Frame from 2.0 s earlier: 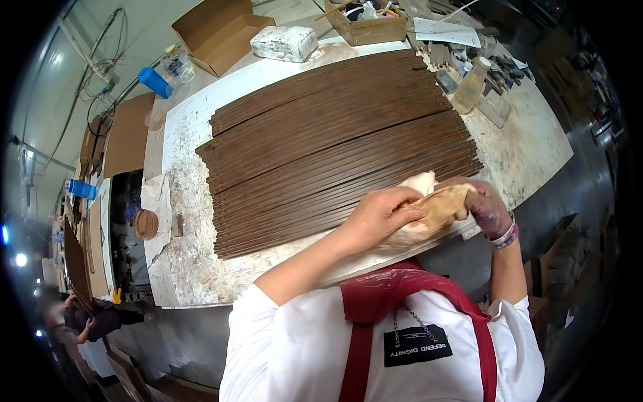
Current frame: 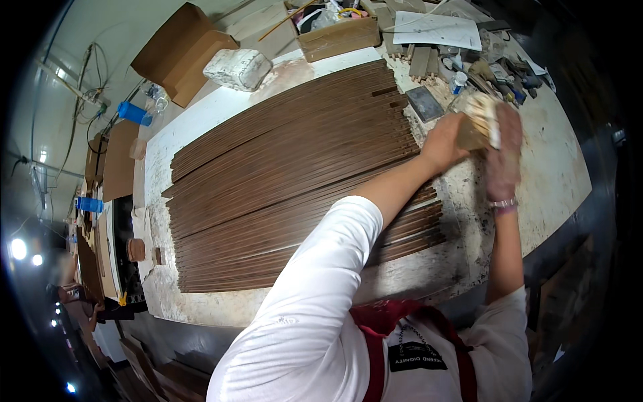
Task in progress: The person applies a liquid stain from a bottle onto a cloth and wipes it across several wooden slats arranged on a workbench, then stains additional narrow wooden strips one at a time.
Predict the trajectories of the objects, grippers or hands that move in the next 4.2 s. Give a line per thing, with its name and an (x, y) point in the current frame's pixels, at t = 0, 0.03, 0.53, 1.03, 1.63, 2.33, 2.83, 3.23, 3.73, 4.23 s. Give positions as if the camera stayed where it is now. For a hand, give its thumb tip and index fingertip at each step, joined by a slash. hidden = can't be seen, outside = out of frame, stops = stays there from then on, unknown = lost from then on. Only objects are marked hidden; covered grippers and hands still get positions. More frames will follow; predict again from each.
stained white cloth: (484, 116) (497, 128) (494, 222) (498, 220) (478, 186) (440, 190) (380, 182) (383, 188) stops
clear bottle of yellowish stain: (472, 132) (477, 140) (476, 192) (476, 187) (468, 120) (451, 120) stops
left hand: (468, 154)/(465, 117) (469, 157)/(470, 122) (458, 173)/(480, 166) (446, 169)/(474, 156) (458, 151)/(457, 110) (258, 144)/(247, 130) (199, 162)/(199, 158) (198, 157)/(195, 154) (211, 145)/(202, 146) (215, 142)/(215, 125)
right hand: (491, 137)/(496, 108) (500, 147)/(507, 122) (504, 239)/(502, 225) (512, 239)/(508, 221) (514, 201)/(502, 180) (469, 201)/(449, 183) (402, 184)/(386, 171) (402, 191)/(390, 175) stops

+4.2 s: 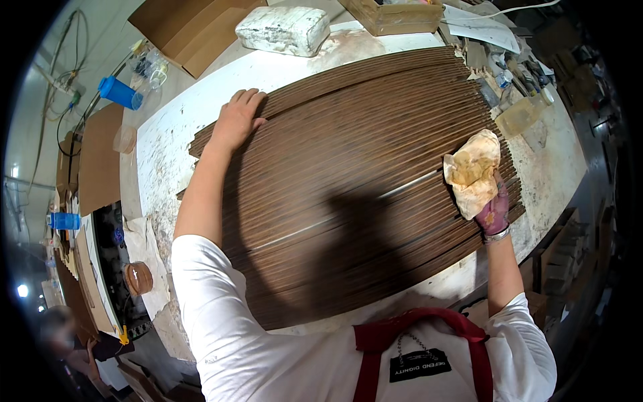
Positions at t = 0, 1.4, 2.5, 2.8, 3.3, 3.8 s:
left hand: (261, 118)/(262, 94) (307, 102)/(306, 73) (303, 102)/(298, 96) (299, 103)/(298, 95) stops

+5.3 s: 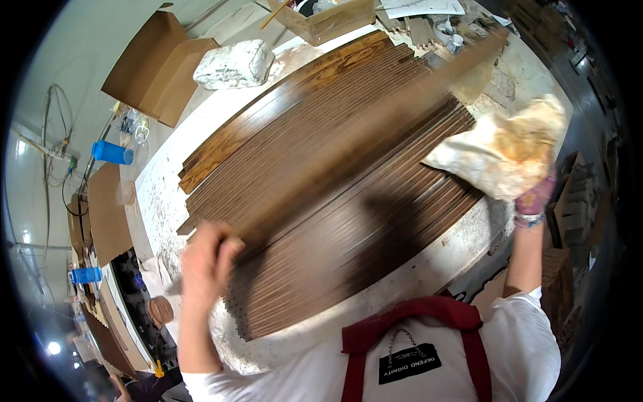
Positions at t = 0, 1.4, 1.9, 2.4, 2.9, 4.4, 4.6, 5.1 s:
stained white cloth: (505, 149) (457, 256) (475, 238) (501, 239) (476, 224) (269, 335) (287, 333) (273, 334)
brown wooden slat: (273, 106) (286, 89) (299, 166) (407, 296) (368, 289) stops
left hand: (239, 241)/(230, 232) (251, 114)/(243, 115) (216, 304)/(212, 298) (368, 323)/(360, 319) (293, 331)/(258, 333) (275, 336)/(260, 331) stops
right hand: (546, 152)/(527, 131) (470, 244)/(457, 241) (482, 241)/(467, 225) (516, 226)/(494, 220) (494, 203)/(476, 199) (277, 351)/(269, 352) (296, 343)/(288, 346) (286, 350)/(277, 353)

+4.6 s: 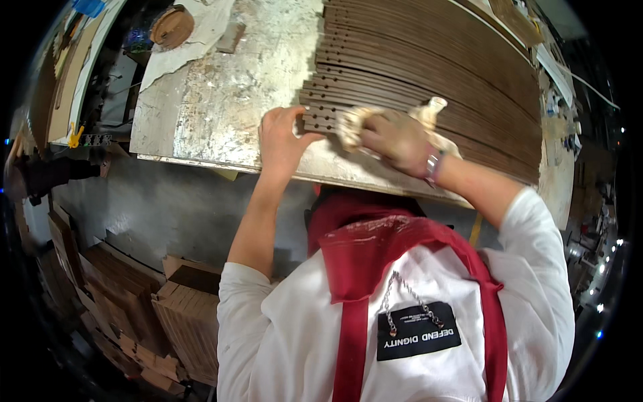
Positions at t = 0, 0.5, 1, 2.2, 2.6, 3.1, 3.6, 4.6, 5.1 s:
stained white cloth: (372, 124) (346, 114) (362, 124) (470, 157) (486, 162) (501, 162) (485, 155) (482, 166) (474, 150)
left hand: (311, 136)/(303, 111) (311, 135)/(302, 111) (310, 135)/(297, 111) (304, 137)/(295, 110) (304, 138)/(293, 112) (299, 140)/(286, 109) (375, 143)/(386, 100) (383, 145)/(391, 103) (383, 143)/(391, 102)
right hand: (361, 146)/(351, 142) (333, 148)/(323, 142) (347, 154)/(346, 147) (457, 168)/(458, 159) (470, 171)/(470, 162) (491, 170)/(500, 162) (467, 166)/(472, 160) (466, 176)/(471, 169) (462, 171)/(464, 156)

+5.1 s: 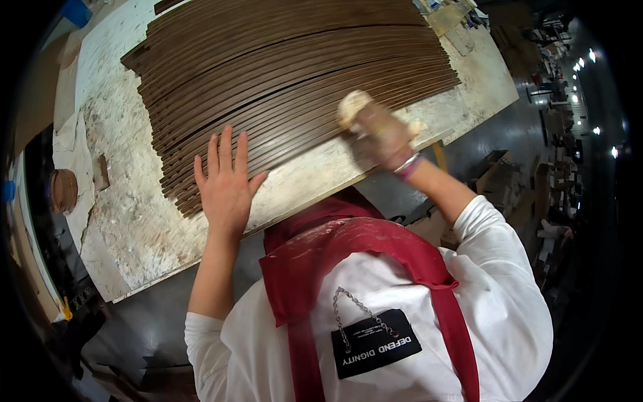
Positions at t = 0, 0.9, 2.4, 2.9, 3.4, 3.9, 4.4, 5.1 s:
stained white cloth: (355, 110) (359, 114) (419, 76) (395, 96) (424, 73) (440, 70) (406, 84) (394, 77)
left hand: (261, 171)/(240, 133) (260, 173)/(238, 134) (332, 136)/(335, 97) (328, 141)/(340, 108) unknown
right hand: (356, 137)/(347, 124) (363, 131)/(357, 130) (422, 81)/(421, 80) (396, 104)/(390, 102) (428, 83)/(421, 78) (444, 80)/(437, 74) (411, 93)/(401, 91) (399, 88)/(394, 76)

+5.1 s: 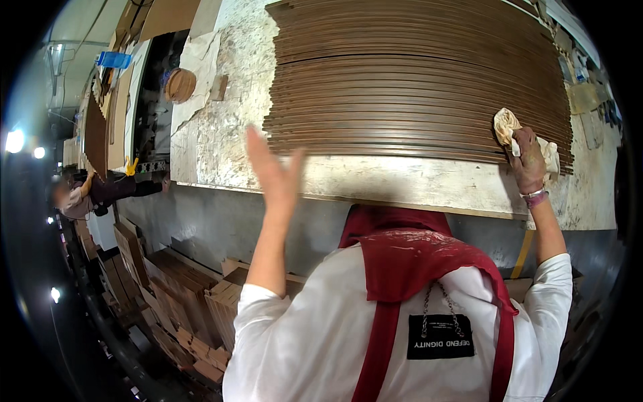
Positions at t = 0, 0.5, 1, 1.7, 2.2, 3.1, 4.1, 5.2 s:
stained white cloth: (512, 134) (467, 129) (347, 103) (346, 99) (392, 75) (306, 101) (394, 113) (316, 106)
left hand: (300, 149)/(256, 127) (276, 148)/(276, 139) (292, 139)/(285, 131) (288, 135)/(287, 130) (283, 162)/(264, 135) (302, 148)/(286, 124) (294, 166)/(279, 146) (289, 129)/(281, 108)
right hand: (512, 148)/(512, 133) (471, 144)/(462, 129) (321, 138)/(313, 138) (335, 142)/(327, 140) (409, 100)/(395, 84) (276, 141)/(268, 138) (389, 146)/(374, 128) (295, 132)/(286, 131)

